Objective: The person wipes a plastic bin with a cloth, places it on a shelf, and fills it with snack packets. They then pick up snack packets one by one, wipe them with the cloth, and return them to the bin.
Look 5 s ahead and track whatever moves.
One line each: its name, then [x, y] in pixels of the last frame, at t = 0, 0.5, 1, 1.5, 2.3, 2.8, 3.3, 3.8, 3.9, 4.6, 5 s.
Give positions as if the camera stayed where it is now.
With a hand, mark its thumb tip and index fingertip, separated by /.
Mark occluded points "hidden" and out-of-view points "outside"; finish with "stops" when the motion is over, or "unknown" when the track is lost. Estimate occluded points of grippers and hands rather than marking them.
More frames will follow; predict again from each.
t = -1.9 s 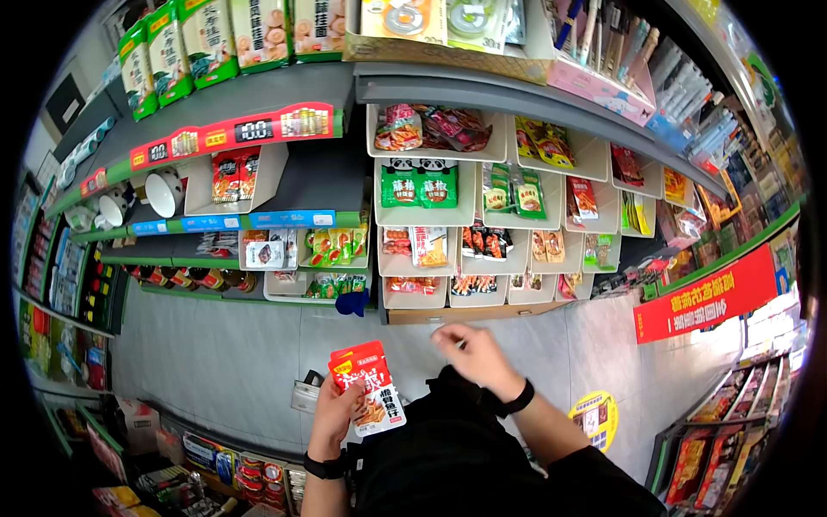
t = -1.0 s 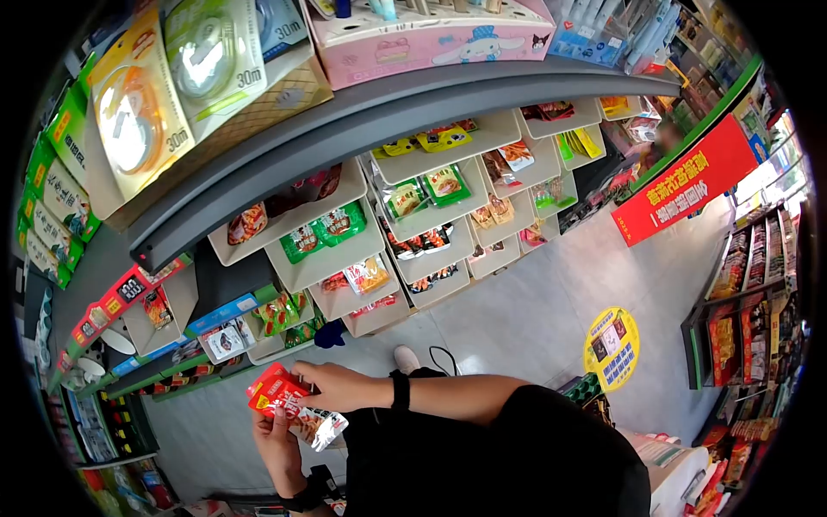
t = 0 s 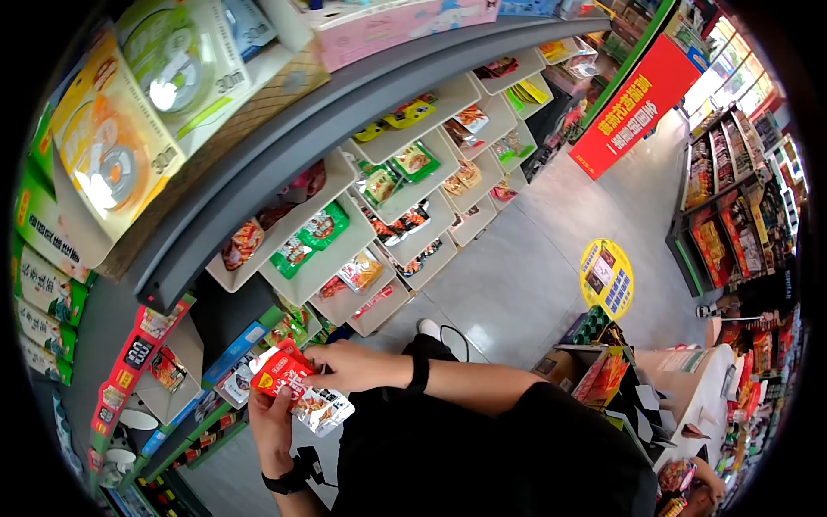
bunch of red and white snack packets: [301, 388] [444, 311] [473, 295] [478, 280] [475, 277] [477, 283] [482, 289] [479, 294] [479, 293] stops
red squid snack packet: [470, 119] [479, 110] [459, 117] [462, 117] [482, 115] [481, 106] [461, 111] [451, 114] [455, 112] hidden hidden
left hand: [284, 385]/[272, 367] [431, 309]/[413, 295] [463, 297]/[441, 287] [468, 280]/[448, 271] [465, 276]/[446, 267] [466, 282]/[448, 271] [473, 287]/[455, 281] [470, 292]/[452, 288] unknown
right hand: [310, 386]/[312, 366] [494, 128]/[494, 122] [467, 129]/[464, 105] [463, 116]/[460, 100] [499, 99]/[495, 98] [496, 92]/[495, 93] [467, 96]/[462, 92] [447, 119]/[439, 92] [451, 114]/[442, 94] [475, 93]/[469, 85] [455, 112]/[445, 105]

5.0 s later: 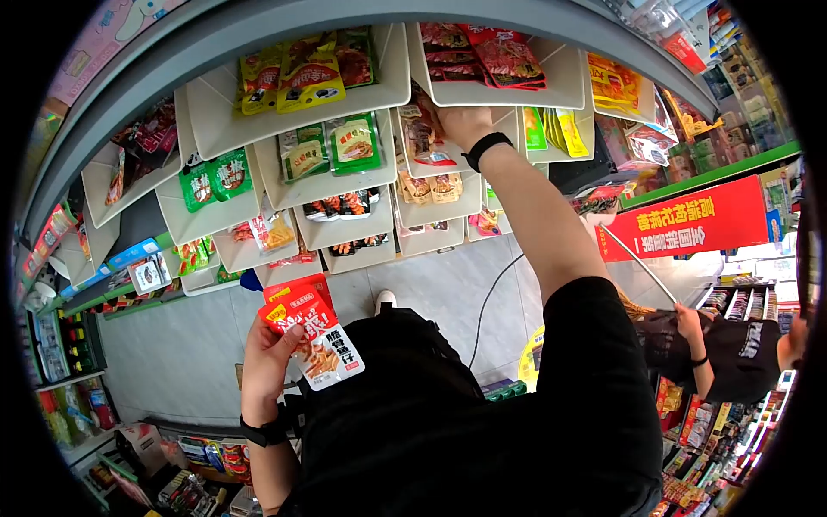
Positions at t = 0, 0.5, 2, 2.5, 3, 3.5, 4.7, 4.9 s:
bunch of red and white snack packets: [313, 332] [261, 348] [186, 402] [174, 428] [141, 391] [134, 359] [119, 351] [114, 356]
left hand: [299, 325]/[293, 306] [248, 342]/[244, 323] [176, 394]/[170, 376] [163, 427]/[157, 413] [131, 390]/[127, 378] [123, 354]/[123, 342] [112, 345]/[113, 332] [108, 351]/[109, 340]
right hand: [448, 112]/[444, 99] [442, 114]/[444, 101] [185, 406]/[179, 370] [153, 387]/[156, 376] [197, 184]/[212, 157] [201, 190]/[214, 157] [121, 345]/[129, 338] [135, 313]/[140, 308]

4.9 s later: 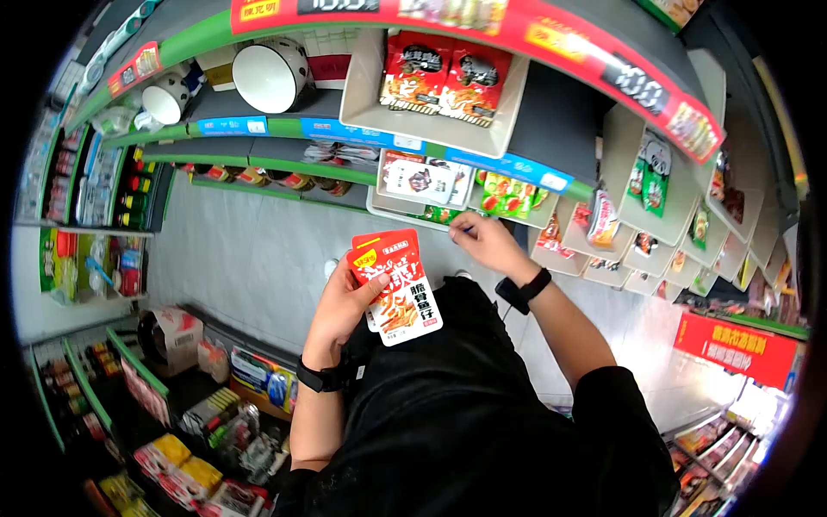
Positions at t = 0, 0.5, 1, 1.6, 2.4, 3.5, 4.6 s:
bunch of red and white snack packets: [395, 287] [369, 249] [414, 255] [402, 247] [420, 237] hidden hidden
left hand: [388, 276]/[381, 254] [366, 240]/[369, 224] [415, 251]/[419, 241] [400, 242]/[402, 228] [410, 234]/[411, 232] [402, 196]/[399, 194] [389, 179]/[386, 169]
right hand: [452, 235]/[455, 229] [424, 186]/[428, 179] [428, 203]/[429, 192] [406, 248]/[420, 231] [426, 236]/[423, 231] [484, 183]/[485, 179] [458, 202]/[459, 198]

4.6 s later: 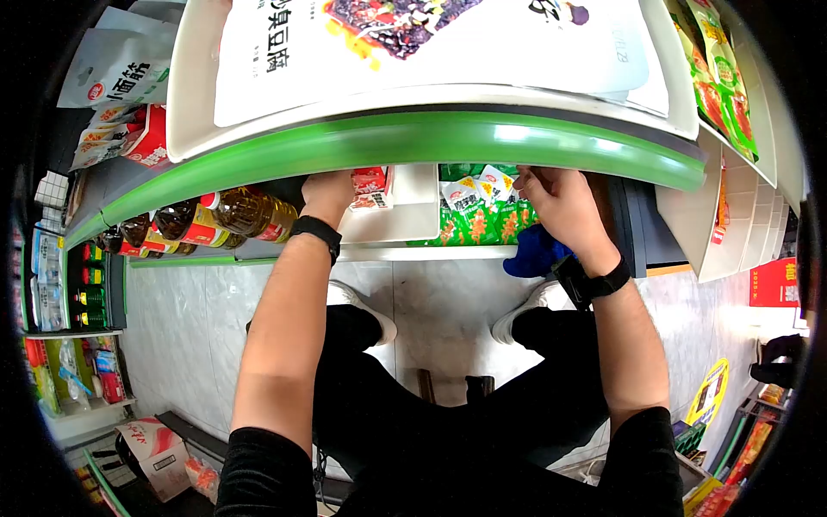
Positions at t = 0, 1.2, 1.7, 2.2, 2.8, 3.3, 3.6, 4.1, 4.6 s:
red and white snack packet: [367, 186] [436, 217] [481, 203] hidden hidden hidden hidden hidden hidden
left hand: [352, 180]/[344, 163] [390, 158]/[394, 149] [434, 217]/[426, 204] [402, 227]/[393, 216] [394, 244]/[393, 241] [398, 260]/[399, 257] [384, 215]/[380, 215] [355, 179]/[354, 156] [327, 153]/[323, 149]
right hand: [524, 177]/[522, 168] [473, 198]/[467, 190] [496, 199]/[499, 189] [562, 149]/[549, 154] [513, 181]/[511, 169] [501, 182]/[499, 169] [506, 185]/[504, 173] [513, 203]/[509, 187] [503, 200]/[500, 190]

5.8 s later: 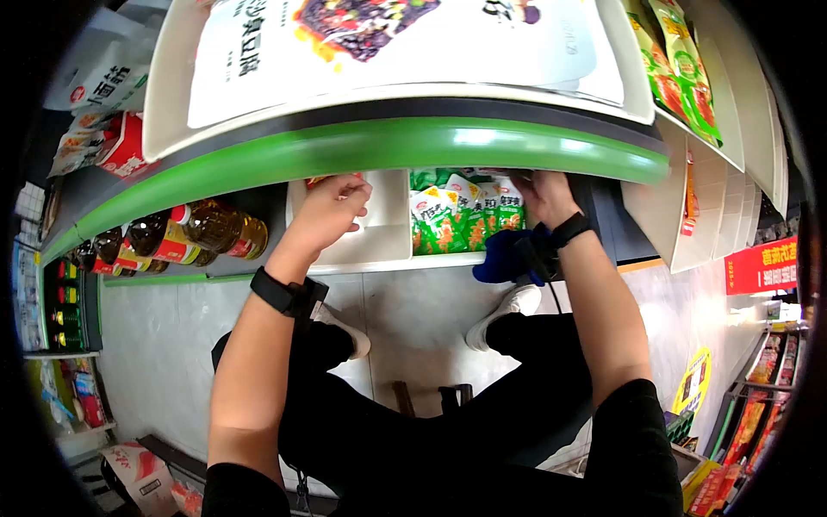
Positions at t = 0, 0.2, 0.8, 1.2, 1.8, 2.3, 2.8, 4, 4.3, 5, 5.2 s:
red and white snack packet: hidden [343, 202] [341, 202] [338, 202] [334, 198] [338, 199] [341, 201] [352, 205] [403, 225] [463, 196] [487, 182]
left hand: [371, 189]/[370, 193] [339, 191]/[335, 189] [322, 194]/[319, 167] [321, 190]/[309, 168] [275, 160]/[275, 154] [315, 177]/[314, 174] [322, 194]/[322, 171] [308, 166]/[311, 158] [378, 190]/[384, 166] [369, 183]/[367, 187] [369, 197]/[365, 202]
right hand: [533, 150]/[524, 148] [534, 159]/[522, 160] [496, 182]/[484, 174] [491, 181]/[481, 175] [478, 189]/[470, 182] [466, 202]/[461, 194] [468, 204]/[464, 194] [458, 195]/[454, 192] [420, 240]/[417, 232] [482, 192]/[477, 183] [504, 179]/[500, 171]

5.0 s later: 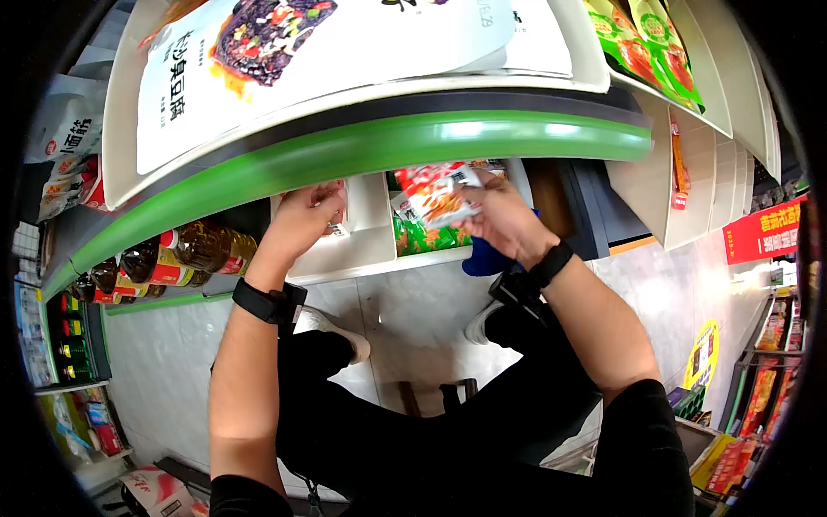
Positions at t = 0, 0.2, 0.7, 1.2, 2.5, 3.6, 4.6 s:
red and white snack packet: [439, 193] [466, 175] hidden hidden hidden hidden hidden
red and white snack packet: [332, 213] [332, 213] [332, 213] [317, 211] [321, 211] [391, 231] [427, 230]
left hand: [343, 191]/[342, 194] [345, 204]/[343, 209] [317, 215]/[307, 214] [302, 201]/[293, 184] [318, 213]/[311, 212] [377, 213]/[375, 192] [378, 195]/[387, 199]
right hand: [458, 186]/[453, 177] [482, 170]/[478, 163] [497, 146]/[484, 154] [476, 173]/[471, 170] [471, 180]/[466, 172] [418, 229]/[407, 220] [426, 218]/[411, 213]

